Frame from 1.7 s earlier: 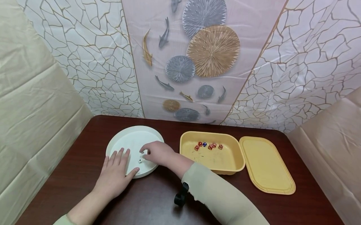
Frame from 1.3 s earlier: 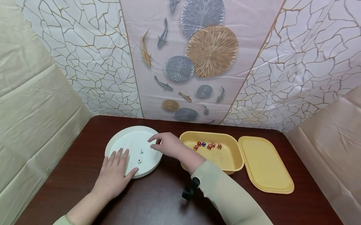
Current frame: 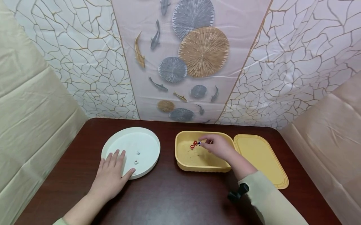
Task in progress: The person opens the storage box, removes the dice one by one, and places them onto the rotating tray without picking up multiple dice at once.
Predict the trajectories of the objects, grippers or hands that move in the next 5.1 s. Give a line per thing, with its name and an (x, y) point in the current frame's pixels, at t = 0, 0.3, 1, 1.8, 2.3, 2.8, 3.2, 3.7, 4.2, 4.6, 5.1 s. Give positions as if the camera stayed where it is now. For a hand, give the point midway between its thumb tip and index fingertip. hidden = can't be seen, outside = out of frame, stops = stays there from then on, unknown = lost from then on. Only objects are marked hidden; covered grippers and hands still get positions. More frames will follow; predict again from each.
red die with white pips: (205, 146) (205, 146) (205, 146) (206, 145) (205, 145) (203, 142) (196, 142) (184, 142) (166, 142) (156, 144) (146, 149)
right hand: (203, 142) (205, 142) (208, 144) (208, 144) (207, 144) (205, 143) (200, 143) (186, 142) (169, 142) (159, 145) (150, 149)

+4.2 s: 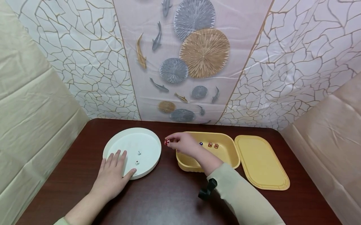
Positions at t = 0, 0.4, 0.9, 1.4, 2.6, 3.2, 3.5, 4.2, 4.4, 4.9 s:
red die with white pips: (167, 142) (157, 145) (147, 150) (143, 154) (142, 158) stops
right hand: (170, 142) (160, 146) (151, 150) (146, 154) (146, 158) (148, 150) (155, 144) (191, 140) (203, 141) (217, 141)

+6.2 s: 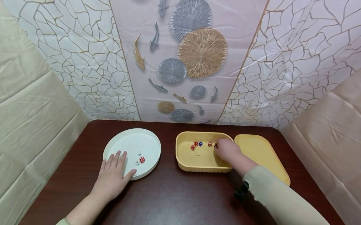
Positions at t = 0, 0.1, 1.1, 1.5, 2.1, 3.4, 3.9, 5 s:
red die with white pips: (216, 146) (216, 146) (216, 145) (216, 144) (211, 142) (174, 137) (163, 137) (143, 140)
right hand: (220, 146) (220, 146) (221, 146) (218, 144) (213, 141) (177, 138) (166, 138) (147, 141)

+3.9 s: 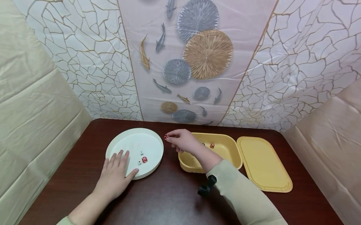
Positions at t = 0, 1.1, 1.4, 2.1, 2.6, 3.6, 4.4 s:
red die with white pips: (166, 137) (146, 140) (144, 143) (145, 146) stops
right hand: (169, 138) (150, 141) (149, 144) (149, 146) (150, 141) (193, 141) (214, 144)

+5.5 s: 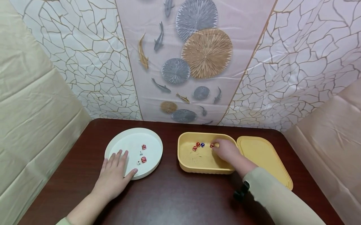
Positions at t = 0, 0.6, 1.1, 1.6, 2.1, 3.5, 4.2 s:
red die with white pips: (212, 146) (212, 146) (212, 145) (210, 145) (207, 144) (161, 137) (149, 142)
right hand: (215, 145) (215, 146) (215, 145) (213, 144) (210, 143) (165, 138) (153, 143)

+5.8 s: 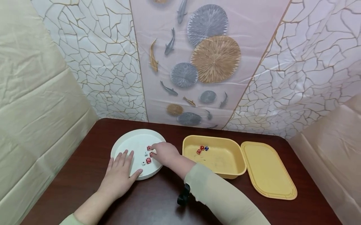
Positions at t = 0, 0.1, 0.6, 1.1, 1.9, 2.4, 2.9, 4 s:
right hand: (156, 152) (156, 151) (166, 145) (190, 143) (207, 148) (205, 151) stops

